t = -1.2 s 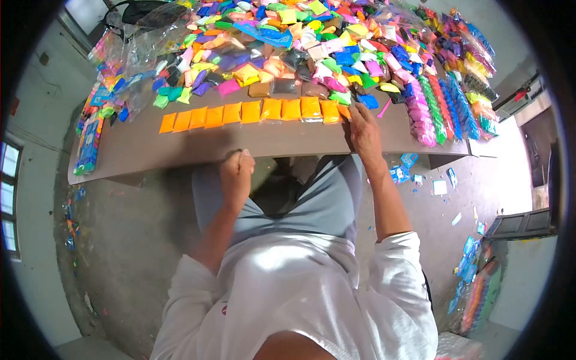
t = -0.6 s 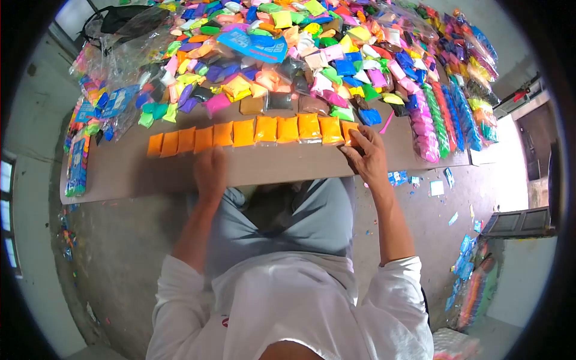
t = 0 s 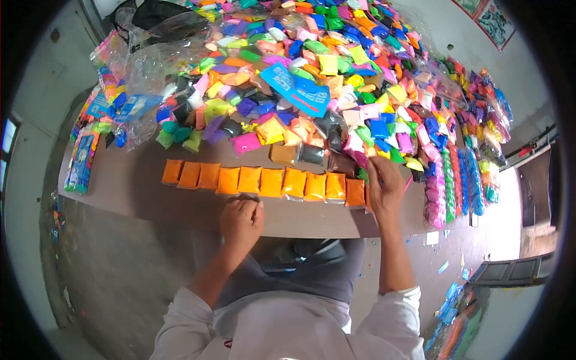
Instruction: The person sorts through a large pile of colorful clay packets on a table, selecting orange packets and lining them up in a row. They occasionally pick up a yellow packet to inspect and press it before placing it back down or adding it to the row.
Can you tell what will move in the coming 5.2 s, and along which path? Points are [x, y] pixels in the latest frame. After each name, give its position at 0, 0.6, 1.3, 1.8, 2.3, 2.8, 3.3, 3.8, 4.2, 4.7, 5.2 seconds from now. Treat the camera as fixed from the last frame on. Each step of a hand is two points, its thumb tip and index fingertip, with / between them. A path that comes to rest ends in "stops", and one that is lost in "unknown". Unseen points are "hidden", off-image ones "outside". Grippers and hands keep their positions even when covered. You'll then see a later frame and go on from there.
yellow-orange clay packet: hidden hidden [298, 241] [302, 268] [302, 269] [299, 273] [299, 282] [292, 278] [293, 279] [296, 279] [405, 205]
left hand: [259, 204]/[254, 210] [258, 205]/[253, 212] [294, 241]/[295, 241] [300, 272]/[300, 271] [299, 274]/[302, 272] [297, 281]/[300, 282] [302, 282]/[302, 287] [292, 277]/[297, 284] [293, 277]/[298, 283] [298, 280]/[296, 281] [263, 264]/[265, 279]
right hand: [370, 165]/[373, 158] [318, 75]/[314, 69] [302, 246]/[294, 241] [306, 273]/[298, 265] [308, 280]/[302, 276] [317, 273]/[312, 269] [318, 280]/[310, 281] [307, 289]/[301, 290] [311, 286]/[301, 281] [301, 288]/[297, 288] [410, 218]/[414, 210]

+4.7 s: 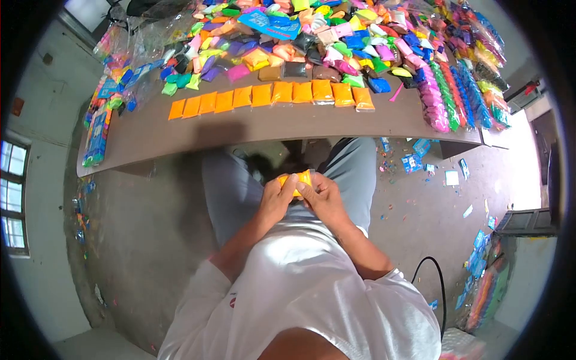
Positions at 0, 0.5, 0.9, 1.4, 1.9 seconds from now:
yellow-orange clay packet: [296, 182] [394, 99] [384, 102] stops
left hand: [295, 176]/[297, 186] [265, 178]/[269, 195] [265, 175]/[268, 191] [271, 179]/[271, 192] [277, 182]/[276, 194]
right hand: [299, 183]/[297, 187] [402, 107]/[403, 97] [389, 118]/[388, 109] [394, 123]/[396, 115] [391, 132]/[394, 128]

